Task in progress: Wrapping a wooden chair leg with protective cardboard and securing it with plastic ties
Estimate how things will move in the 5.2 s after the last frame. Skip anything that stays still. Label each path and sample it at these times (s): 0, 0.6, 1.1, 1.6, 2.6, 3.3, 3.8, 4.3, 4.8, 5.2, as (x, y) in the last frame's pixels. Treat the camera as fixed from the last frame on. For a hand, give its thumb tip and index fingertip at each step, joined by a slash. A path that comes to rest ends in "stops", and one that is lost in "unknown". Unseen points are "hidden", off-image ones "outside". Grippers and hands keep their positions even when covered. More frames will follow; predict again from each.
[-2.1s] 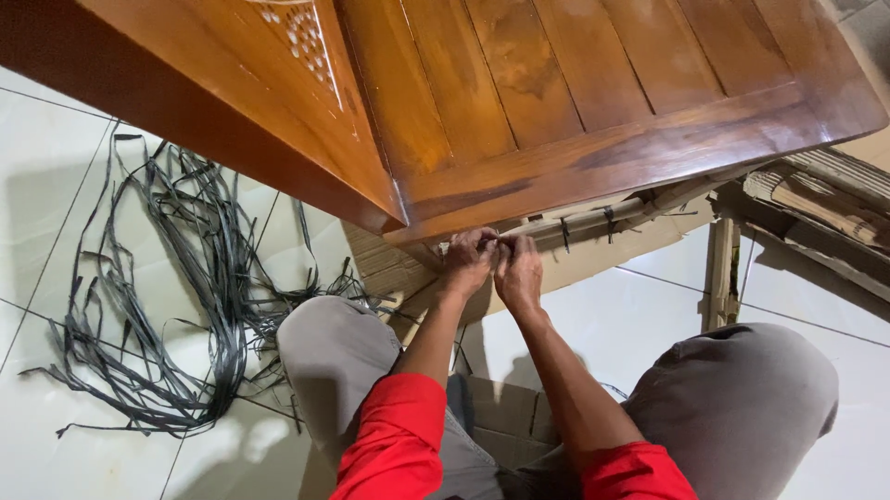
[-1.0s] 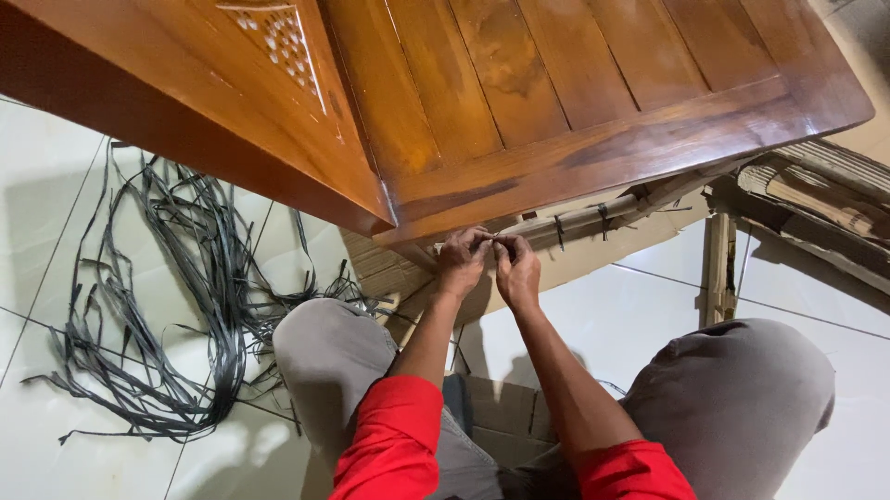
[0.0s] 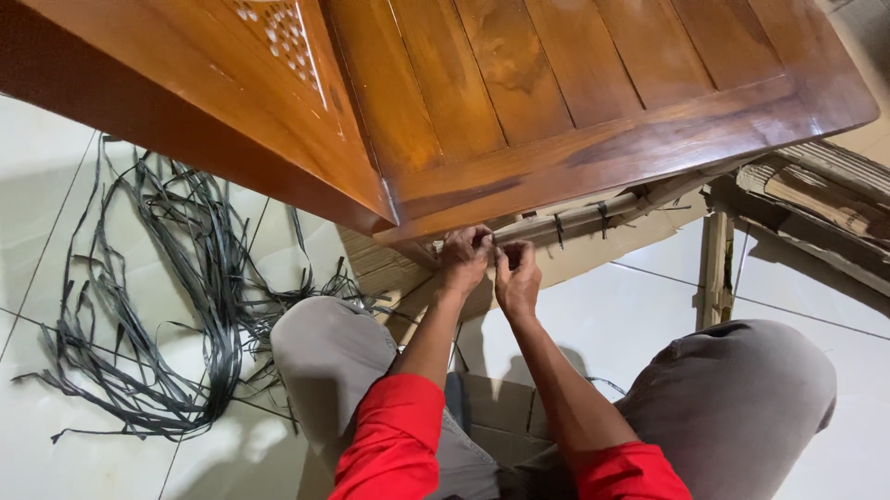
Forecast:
varnished wooden chair: (473, 104) (473, 104) (473, 104) (473, 104) (473, 104) (473, 104) (492, 96) (514, 76) (518, 72) (510, 81)
short black plastic tie: (494, 242) (492, 242) (492, 237) (489, 241) (539, 203) stops
left hand: (488, 240)/(490, 236) (485, 239)/(487, 237) (483, 236)/(491, 230) (486, 242)/(490, 230) (478, 242)/(486, 232) (479, 253)/(479, 252) (360, 236)/(354, 212) (424, 217)/(423, 209) (422, 200)/(439, 210) (456, 223)/(462, 225)
right hand: (497, 247)/(506, 248) (498, 250)/(505, 249) (502, 250)/(509, 248) (531, 247)/(538, 243) (543, 274)/(547, 268) (621, 216)/(642, 198) (670, 186)/(776, 156) (699, 85)/(812, 38) (721, 70)/(824, 4) (730, 50)/outside

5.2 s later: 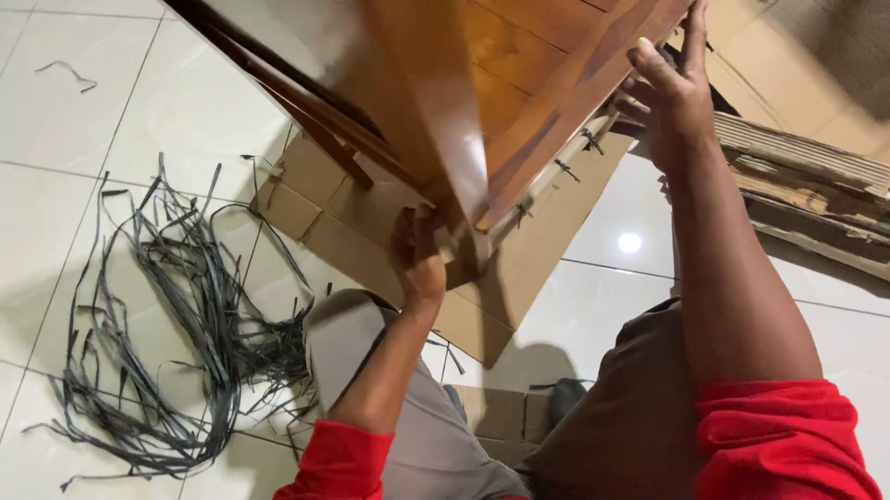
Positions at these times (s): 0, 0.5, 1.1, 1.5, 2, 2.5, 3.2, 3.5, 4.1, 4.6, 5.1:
varnished wooden chair: (459, 90) (451, 103) (440, 68) stops
plain brown cardboard piece: hidden hidden hidden hidden (756, 180) (756, 180) (714, 217) (701, 231) (675, 243) (709, 229) (576, 261)
folded cardboard strip with green print: (809, 199) (809, 199) (809, 199) (809, 199) (809, 199) (809, 199) (747, 206) (733, 220) (708, 240) (671, 249) (638, 257)
left hand: (430, 216)/(436, 219) (461, 245)/(459, 247) (504, 285)/(503, 280) (500, 280)/(505, 275) (531, 288)/(535, 281) (533, 294)/(532, 288) (531, 288)/(535, 281) (525, 287)/(530, 278) (524, 285)/(530, 276) (533, 271)/(544, 254) (550, 273)/(542, 233)
right hand: (641, 53)/outside (589, 120)/(584, 126) (620, 249)/(621, 232) (692, 249)/(696, 239) (680, 227)/(686, 207) (693, 220)/(680, 204) (639, 251)/(642, 253) (629, 270)/(631, 267) (618, 262)/(622, 255) (730, 210)/(750, 172) (618, 221)/(614, 182)

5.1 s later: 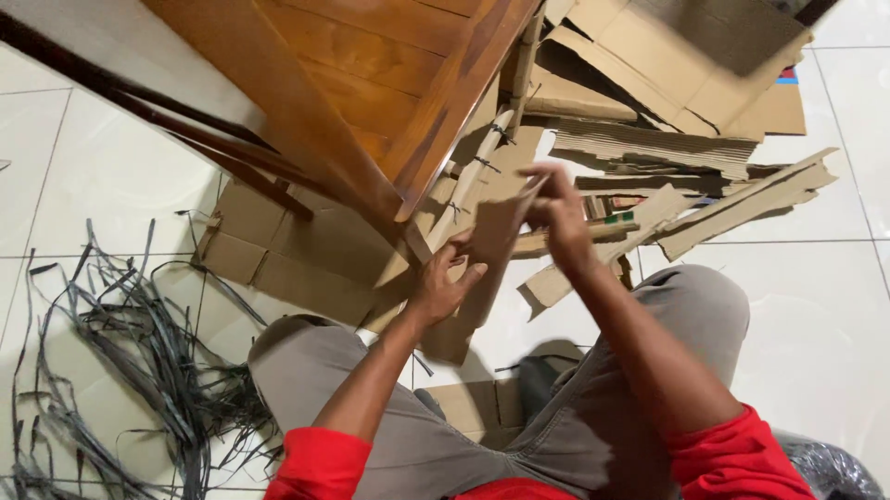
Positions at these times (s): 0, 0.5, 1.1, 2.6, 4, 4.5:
plain brown cardboard piece: (494, 250) (419, 261) (394, 267) (407, 257) (407, 284) (407, 284)
left hand: (486, 267)/(473, 230) (425, 273)/(417, 293) (417, 266)/(391, 245) (445, 260)/(414, 239) (416, 288)/(382, 250) (389, 314)/(380, 292)
right hand: (532, 205)/(521, 169) (445, 245)/(434, 213) (419, 254)/(432, 211) (423, 264)/(434, 221) (432, 279)/(461, 229) (469, 313)/(491, 297)

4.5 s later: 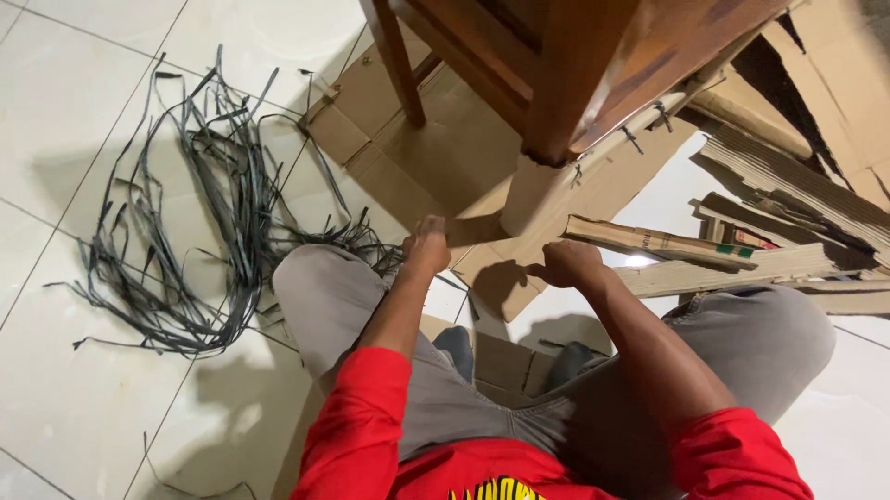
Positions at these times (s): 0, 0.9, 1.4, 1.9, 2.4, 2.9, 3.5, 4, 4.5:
thin black plastic tie: hidden hidden hidden hidden (380, 247) (445, 226) (533, 249) (539, 251) (530, 254)
left hand: (444, 247)/(442, 223) (450, 294)/(450, 285) (447, 276)/(440, 266) (411, 272)/(394, 248) (400, 269)/(390, 257) (450, 235)/(444, 228) (501, 276)/(505, 266) (526, 255)/(529, 250) (503, 251)/(507, 250)
right hand: (527, 273)/(551, 268) (524, 274)/(538, 262) (525, 278)/(537, 261) (514, 275)/(519, 258) (514, 276)/(518, 258) (515, 276)/(520, 260) (560, 272)/(560, 263) (553, 252)/(547, 245) (553, 259)/(555, 262)

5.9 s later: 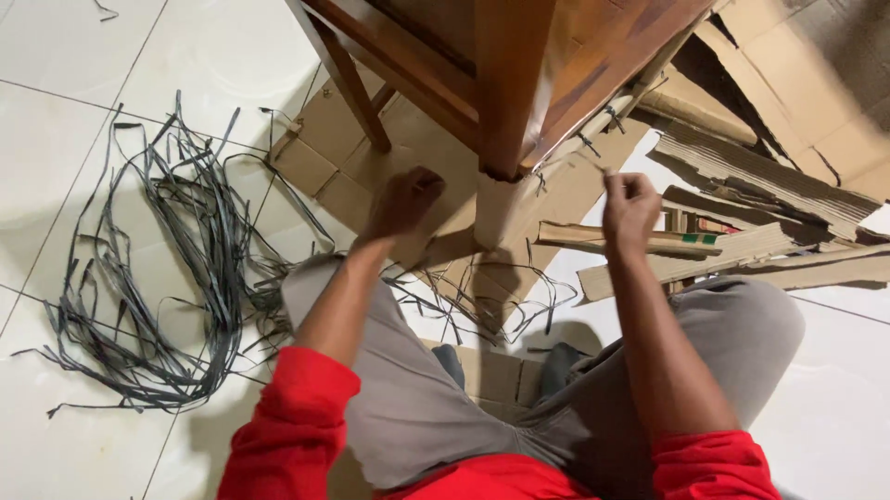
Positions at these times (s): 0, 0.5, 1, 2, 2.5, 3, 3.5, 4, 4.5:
thin black plastic tie: (556, 161) (529, 198) (525, 206) (501, 214) (515, 214) (517, 208) (516, 208) (512, 221) (508, 223)
left hand: (444, 185)/(440, 181) (489, 171)/(502, 170) (481, 159)/(493, 163) (496, 214)/(492, 204) (504, 213)/(496, 207) (511, 216)/(503, 219) (521, 209)/(509, 214) (514, 227)/(512, 226) (510, 233)/(507, 231)
right hand: (606, 175)/(607, 185) (532, 188)/(524, 198) (525, 224)/(524, 206) (506, 216)/(525, 204) (516, 223)/(538, 200) (527, 208)/(531, 206) (527, 215)/(523, 216) (512, 246)/(511, 245) (525, 252)/(525, 260)

